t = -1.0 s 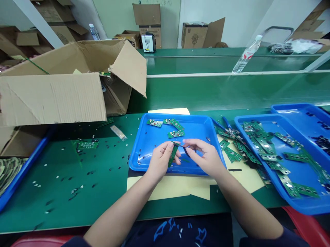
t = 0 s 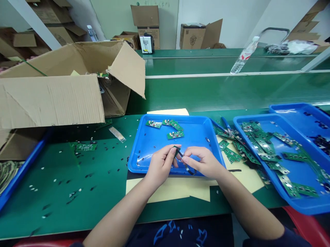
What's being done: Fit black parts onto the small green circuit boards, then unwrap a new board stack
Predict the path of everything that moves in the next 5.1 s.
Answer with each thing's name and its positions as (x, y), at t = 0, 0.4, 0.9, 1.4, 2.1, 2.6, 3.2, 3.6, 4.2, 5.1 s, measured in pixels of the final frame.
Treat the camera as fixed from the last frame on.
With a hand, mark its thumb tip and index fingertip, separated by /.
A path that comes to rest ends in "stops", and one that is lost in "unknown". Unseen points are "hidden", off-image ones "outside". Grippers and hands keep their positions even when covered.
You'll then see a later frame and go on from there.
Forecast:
black foam tape strip: (186, 163) (182, 151) (181, 141) (185, 143) (193, 165) (185, 159) (186, 158) (194, 167) (189, 167) (195, 150)
left hand: (177, 149)/(183, 147) (179, 150)/(184, 158) (176, 150)/(181, 143) (183, 159)/(185, 146) (176, 156)/(179, 147) (174, 152)/(178, 143) (176, 153)/(180, 147) (182, 159)/(183, 150) (183, 159)/(183, 150) (185, 162)/(186, 154)
right hand: (183, 158)/(185, 166) (186, 150)/(185, 155) (207, 138)/(203, 132) (188, 151)/(189, 153) (223, 134)/(209, 136) (187, 158)/(189, 168) (185, 154)/(181, 150) (184, 157)/(177, 150) (183, 156)/(182, 146) (205, 143)/(202, 137)

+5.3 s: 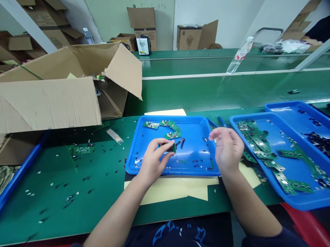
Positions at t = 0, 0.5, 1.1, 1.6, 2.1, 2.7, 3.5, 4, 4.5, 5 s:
small green circuit board: (171, 148) (175, 152) (175, 152) (178, 155) (172, 153) (256, 139) hidden hidden hidden hidden
black foam tape strip: (181, 143) (188, 144) (194, 161) (196, 161) (184, 143) (266, 111) (268, 129) (182, 134) (192, 131) (207, 126)
small green circuit board: hidden hidden hidden hidden hidden hidden (254, 148) (175, 144) (178, 144) (194, 133)
crumpled black tape wad: hidden hidden hidden hidden hidden hidden hidden (180, 150) (180, 152) (165, 150)
left hand: (173, 153)/(178, 143) (177, 156)/(179, 147) (174, 155)/(179, 146) (180, 160)/(182, 151) (175, 152)/(176, 145) (184, 154)/(186, 150) (186, 157)/(188, 154) (181, 152)/(180, 150) (181, 154)/(181, 155) (165, 152)/(163, 148)
right hand: (221, 133)/(213, 136) (185, 152)/(184, 155) (180, 157)/(182, 163) (180, 159)/(184, 165) (188, 150)/(186, 143) (258, 127)/(265, 111) (266, 146)/(277, 129) (186, 147)/(185, 132) (189, 143)/(195, 131) (204, 134)/(208, 129)

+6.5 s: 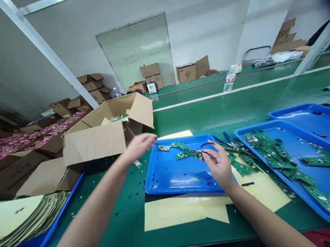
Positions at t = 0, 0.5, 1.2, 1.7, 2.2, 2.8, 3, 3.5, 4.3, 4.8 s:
black foam tape strip: (205, 145) (189, 159) (186, 164) (193, 170) (192, 163) (190, 171) (190, 172) (189, 171) (190, 167) (187, 157)
small green circuit board: (195, 154) (176, 164) (175, 169) (175, 172) (181, 170) (184, 181) (185, 182) (186, 182) (187, 181) (183, 166)
left hand: (155, 135)/(157, 138) (177, 157)/(180, 153) (185, 169)/(182, 175) (186, 172)/(183, 179) (188, 170)/(190, 169) (186, 173)/(192, 178) (187, 175)/(191, 180) (187, 171)/(191, 187) (187, 168)/(196, 180) (183, 168)/(188, 160)
right hand: (203, 154)/(206, 145) (192, 170)/(188, 157) (193, 166)/(183, 160) (193, 166)/(191, 149) (192, 166)/(193, 168) (192, 174)/(191, 177) (191, 175)/(192, 179) (192, 173)/(194, 178) (193, 166)/(191, 169) (195, 166)/(195, 163)

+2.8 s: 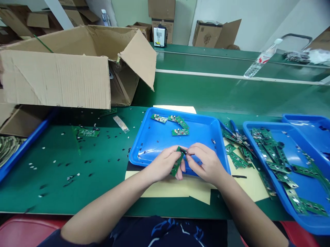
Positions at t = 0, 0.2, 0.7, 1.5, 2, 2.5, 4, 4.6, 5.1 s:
black foam tape strip: (188, 153) (186, 153) (186, 152) (188, 148) (188, 136) (194, 143) (187, 146) (191, 149) (193, 143)
small green circuit board: (177, 162) (178, 163) (179, 164) (180, 163) (180, 146) (182, 150) (184, 148) (187, 154) (187, 153)
left hand: (182, 154)/(187, 161) (182, 156)/(186, 163) (184, 152)/(184, 170) (184, 149)/(190, 163) (181, 148)/(188, 141) (187, 155)/(188, 147) (186, 153)/(186, 146) (190, 158)/(194, 152) (186, 158)/(192, 148)
right hand: (189, 156)/(187, 159) (187, 157)/(186, 161) (188, 155)/(189, 160) (192, 149)/(188, 151) (196, 149)/(197, 147) (194, 152)/(192, 155) (189, 151)/(189, 146) (195, 147)/(194, 149) (193, 148)/(194, 149)

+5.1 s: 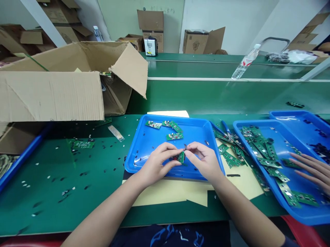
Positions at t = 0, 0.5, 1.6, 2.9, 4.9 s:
black foam tape strip: (185, 148) (177, 146) (182, 153) hidden hidden
small green circuit board: (180, 158) (173, 149) (180, 155) (180, 163) hidden
left hand: (179, 162)/(185, 152) (175, 154)/(178, 144) (181, 160)/(184, 154) (189, 155)/(185, 154) (139, 192)/(137, 190)
right hand: (186, 152)/(187, 153) (187, 158)/(185, 158) (181, 157)/(185, 162) (188, 153)/(183, 139) (192, 201)/(188, 200)

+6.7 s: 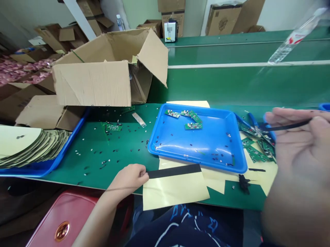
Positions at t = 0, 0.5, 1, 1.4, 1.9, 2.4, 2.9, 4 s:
yellow backing sheet with black tape: (175, 186) (174, 179) (175, 172) stops
black foam tape strip: (289, 126) (254, 126) (239, 135) (232, 136) (224, 130) (206, 133) (206, 140) (213, 137)
small green circuit board: (193, 126) (193, 126) (193, 126) (195, 121) (204, 126) (196, 143) (194, 147) (196, 148)
left hand: (144, 173)/(140, 178) (146, 164)/(140, 170) (164, 138)/(165, 136) (190, 125)/(193, 123) (199, 128)/(195, 128) (203, 137)/(206, 136) (200, 139)/(205, 142) (202, 136)/(201, 148)
right hand: (300, 121)/(305, 116) (270, 115)/(268, 117) (248, 119)/(242, 125) (235, 118)/(231, 126) (215, 127)/(216, 131) (208, 136)/(202, 134) (204, 141)/(197, 126) (207, 137)/(204, 139)

